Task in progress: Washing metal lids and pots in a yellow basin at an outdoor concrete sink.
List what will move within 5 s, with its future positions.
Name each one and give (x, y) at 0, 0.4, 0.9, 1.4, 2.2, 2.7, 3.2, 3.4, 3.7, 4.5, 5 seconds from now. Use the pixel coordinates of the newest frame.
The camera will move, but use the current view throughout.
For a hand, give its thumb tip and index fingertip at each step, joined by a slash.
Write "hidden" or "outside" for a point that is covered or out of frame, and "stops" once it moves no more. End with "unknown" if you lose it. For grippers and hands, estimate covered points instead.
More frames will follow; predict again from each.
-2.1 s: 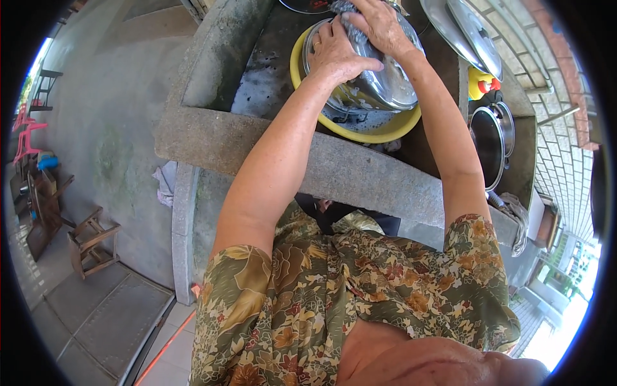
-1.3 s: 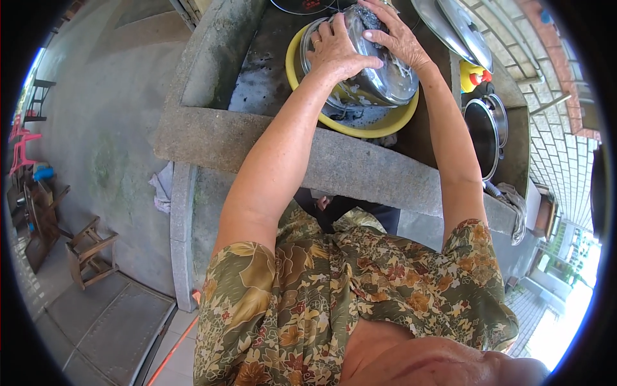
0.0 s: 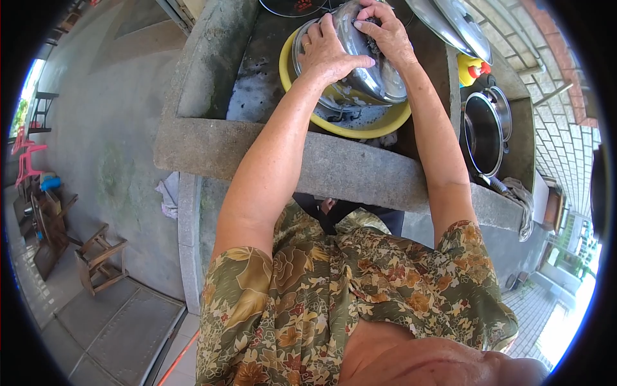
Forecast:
large steel steamer pot with black handles: (354, 58) (354, 61) (355, 62) (352, 60) (362, 66) (355, 65) (356, 69) (355, 68) (358, 69) (341, 60) (344, 54)
steel wool scrubber: (372, 25) (368, 24) (366, 27) (372, 30) (350, 12) (347, 14) (349, 28) (354, 33) (362, 41) (382, 63) (383, 56)
left hand: (369, 67)/(328, 14) (368, 66)/(328, 14) (368, 67)/(329, 16) (365, 66)/(324, 15) (359, 68)/(316, 18) (359, 68)/(319, 18) (359, 66)/(321, 19) (355, 66)/(320, 18) (357, 51)/(323, 16) (324, 32)/(298, 17) (327, 29)/(301, 14)
right hand: (359, 26)/(360, 23) (359, 27)/(359, 25) (352, 21)/(355, 19) (361, 15)/(362, 16) (350, 25)/(362, 7) (346, 29)/(350, 21) (351, 23)/(356, 16) (350, 37)/(352, 29) (392, 33)/(398, 29) (371, 71)/(361, 54) (382, 63)/(369, 45)

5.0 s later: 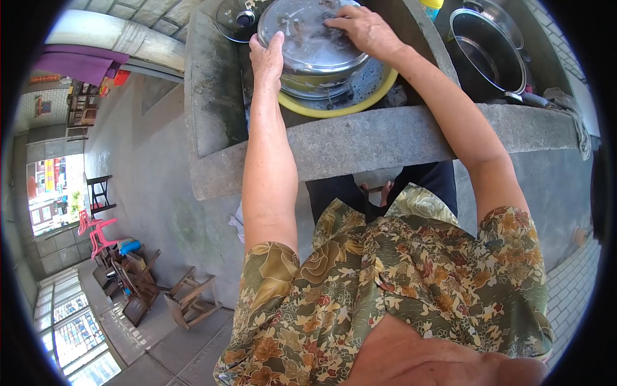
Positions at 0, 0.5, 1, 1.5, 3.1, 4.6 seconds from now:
large steel steamer pot with black handles: (313, 44) (315, 45) (315, 46) (314, 44) (298, 53) (323, 54)
steel wool scrubber: (337, 27) (352, 18) (311, 45) (284, 50) (351, 35) (282, 51)
left hand: (280, 34)/(259, 33) (281, 36)/(257, 35) (266, 35)/(257, 36) (264, 35)/(254, 35) (268, 32)/(257, 33) (269, 30)/(281, 33)
right hand: (342, 33)/(319, 26) (354, 24)/(338, 13) (321, 44)/(297, 37) (301, 52)/(274, 43) (372, 47)/(364, 28) (293, 66)/(283, 55)

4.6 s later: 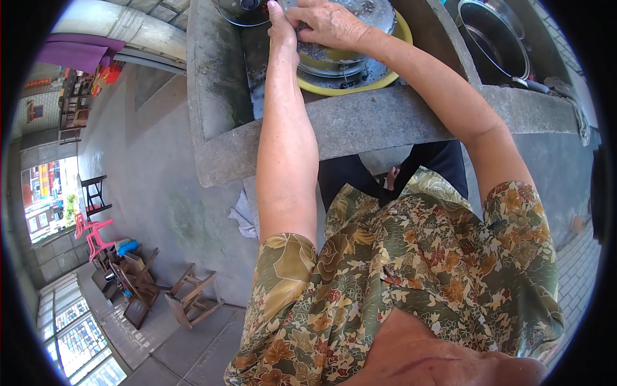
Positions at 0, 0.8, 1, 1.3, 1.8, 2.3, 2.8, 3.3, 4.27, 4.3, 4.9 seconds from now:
large steel steamer pot with black handles: (339, 35) (341, 30) (329, 27) (336, 23) (341, 23) (336, 20) (344, 22) (333, 21) (343, 23) (344, 22) (335, 30)
steel wool scrubber: (303, 27) (352, 29) (363, 30) (364, 10) outside (374, 16) outside (344, 21) hidden hidden hidden
left hand: (287, 7)/(296, 13) (323, 15)/(278, 7) (317, 18)/(272, 11) (315, 19)/(277, 9) (286, 8)/(276, 13) (308, 9)/(278, 8) (292, 3)/(283, 8) (316, 18)/(269, 16) (336, 22)/(294, 22) (337, 21)/(293, 21) (303, 12)/(277, 23)
right hand: (313, 42)/(303, 32) outside (372, 19)/(362, 13) (359, 19)/(354, 13) outside (380, 16)/(367, 9) outside (352, 22)/(340, 15) outside outside (398, 17)/(398, 16)

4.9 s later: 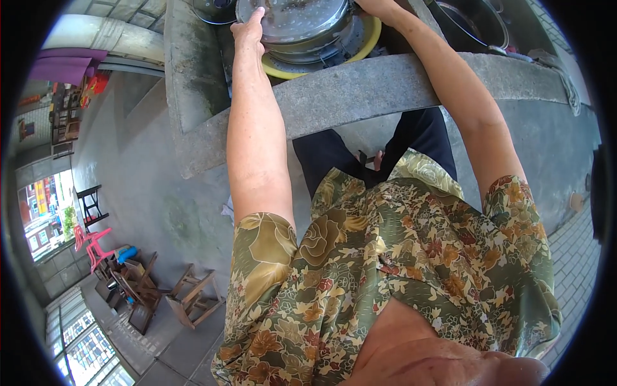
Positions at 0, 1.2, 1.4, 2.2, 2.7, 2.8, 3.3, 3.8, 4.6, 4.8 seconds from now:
large steel steamer pot with black handles: (296, 21) (291, 10) (256, 12) outside outside outside outside (310, 0) (230, 14) (201, 32)
steel wool scrubber: hidden outside outside outside outside outside (360, 1) outside outside (351, 3)
left hand: (261, 9)/(239, 23) (243, 8)/(230, 9) (202, 24)/(204, 21) (209, 24)/(209, 19) (250, 23)/(221, 11) (250, 24)/(225, 11) (293, 19)/outside outside (210, 15)/outside (174, 29)/(171, 18)
right hand: (358, 1)/outside outside (299, 11)/outside (306, 1)/outside (330, 6)/outside (332, 8)/outside (373, 1)/outside outside outside (342, 8)/outside

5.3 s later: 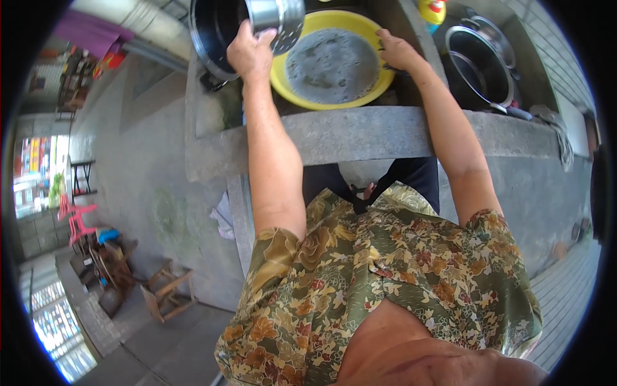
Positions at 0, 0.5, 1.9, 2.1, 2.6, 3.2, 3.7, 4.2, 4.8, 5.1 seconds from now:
large steel steamer pot with black handles: (246, 27) (250, 20) (455, 24) (494, 45) (496, 61) (489, 56) stops
small steel pot with black handles: (494, 37) (494, 37) (494, 37) (494, 37) (494, 37) (494, 37) (494, 37) (526, 60) (558, 64) (505, 1)
left hand: (276, 29)/(259, 27) (278, 33)/(259, 33) (402, 65)/(411, 61) (380, 54)/(386, 47) (333, 46)/(336, 38) (311, 57)/(311, 49) (292, 65)/(291, 59) (297, 64)/(296, 58) (310, 58)/(308, 51) (316, 29)/(309, 18)
right hand: (383, 49)/(380, 34) (352, 51)/(362, 32) (486, 57)/(490, 52) (517, 80)/(519, 76) (526, 91)/(528, 90) (521, 82)/(517, 77) (487, 64)/(487, 54) (507, 71)/(508, 65) (557, 69)/(556, 65) unknown

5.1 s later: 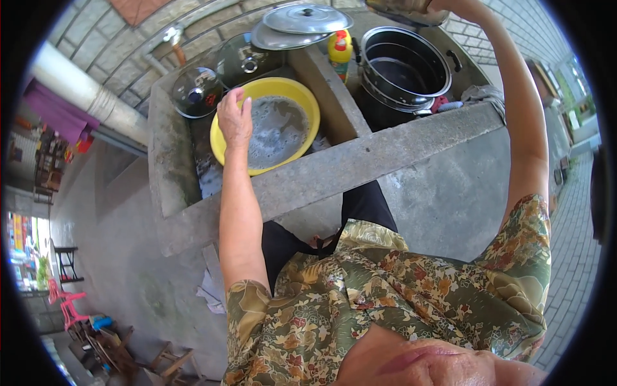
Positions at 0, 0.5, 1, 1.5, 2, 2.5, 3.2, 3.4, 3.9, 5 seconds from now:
steel wool scrubber: hidden hidden hidden hidden hidden (244, 86) (251, 105) (256, 92) (285, 99) (271, 100)
small steel pot with black handles: (407, 10) (258, 83) (227, 109) (219, 118) (231, 114) (252, 117) (273, 119) (268, 121) (278, 122) (268, 127)
left hand: (249, 100)/(241, 91) (274, 111)/(266, 102) (198, 110)/(204, 106) (183, 124)/(193, 118) (194, 117)/(202, 112) (230, 98)/(241, 102) (265, 109)/(269, 113) (260, 119)/(263, 118) (267, 123)/(266, 119) (252, 130)/(252, 109)
right hand: (442, 2)/outside (301, 72)/(293, 66) (301, 101)/(292, 88) (269, 143)/(263, 139) (293, 151)/(282, 156) (249, 113)/(235, 102) (275, 86)/(276, 70) (248, 113)/(240, 103) (267, 109)/(264, 102) (265, 112)/(260, 107)

